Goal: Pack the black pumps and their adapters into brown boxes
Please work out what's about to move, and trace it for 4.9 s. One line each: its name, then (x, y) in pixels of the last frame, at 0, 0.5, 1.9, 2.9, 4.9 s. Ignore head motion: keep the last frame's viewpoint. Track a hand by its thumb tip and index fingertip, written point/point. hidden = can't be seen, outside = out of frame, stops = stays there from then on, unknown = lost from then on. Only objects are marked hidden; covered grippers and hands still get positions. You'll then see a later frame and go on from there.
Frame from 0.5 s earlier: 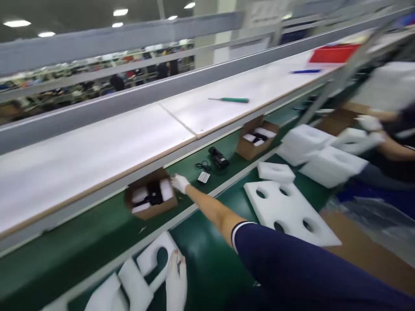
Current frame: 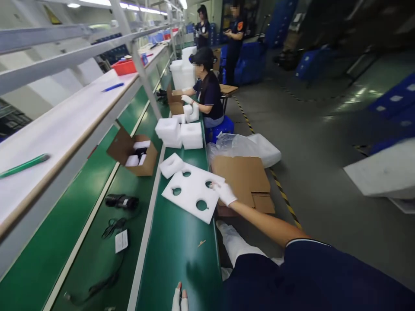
brown cardboard box: (240, 180) (243, 172) outside outside (167, 271)
right hand: (213, 186)/(210, 186) (256, 158)/(263, 160) (226, 256)/(182, 256) (203, 305)/(185, 294) (154, 234)/(153, 227)

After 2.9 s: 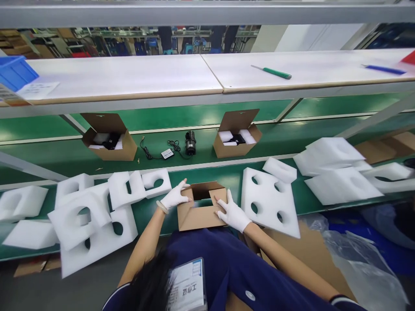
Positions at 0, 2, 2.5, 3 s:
brown cardboard box: (202, 207) (214, 181) stops
black pump: (191, 143) (191, 143) (175, 149) (158, 155)
left hand: (193, 194)/(188, 177) (178, 174)/(179, 173) unknown
right hand: (217, 209)/(215, 196) (245, 165)/(245, 162) (225, 159)/(220, 161) (207, 151)/(206, 137)

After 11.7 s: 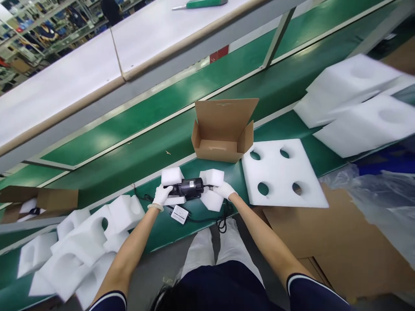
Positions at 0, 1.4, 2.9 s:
black pump: (189, 188) (182, 185) (176, 184)
white foam insert with slot: (212, 189) (199, 182) (196, 175)
left hand: (172, 187)/(170, 183) (169, 185)/(166, 182) (200, 184)/(195, 166)
right hand: (210, 189)/(208, 183) (199, 179)/(198, 177) (203, 189)/(203, 191)

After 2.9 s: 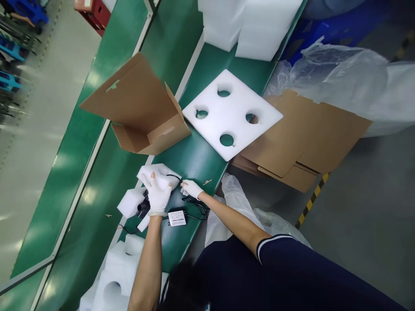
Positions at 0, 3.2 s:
brown cardboard box: (139, 112) (147, 96)
black pump: (145, 204) (144, 109)
white foam insert with slot: (133, 205) (130, 111)
white foam insert with slot: (160, 179) (160, 83)
left hand: (170, 183)/(153, 171) (122, 116)/(118, 111)
right hand: (181, 182)/(182, 184) (187, 100)/(177, 85)

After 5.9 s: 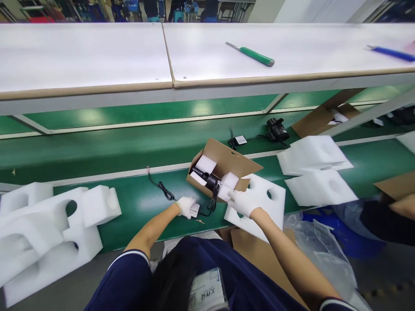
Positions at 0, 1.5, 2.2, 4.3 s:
black power adapter with cord: (193, 209) (206, 188) (215, 184) (221, 178)
white foam insert with slot: (228, 186) (228, 186) (228, 186) (233, 176)
left hand: (191, 216)/(196, 205) (206, 192)/(208, 186) (215, 191)/(211, 197) (206, 181)/(203, 185)
right hand: (230, 203)/(230, 199) (207, 190)/(207, 187) (234, 209)/(232, 209) (221, 171)/(222, 163)

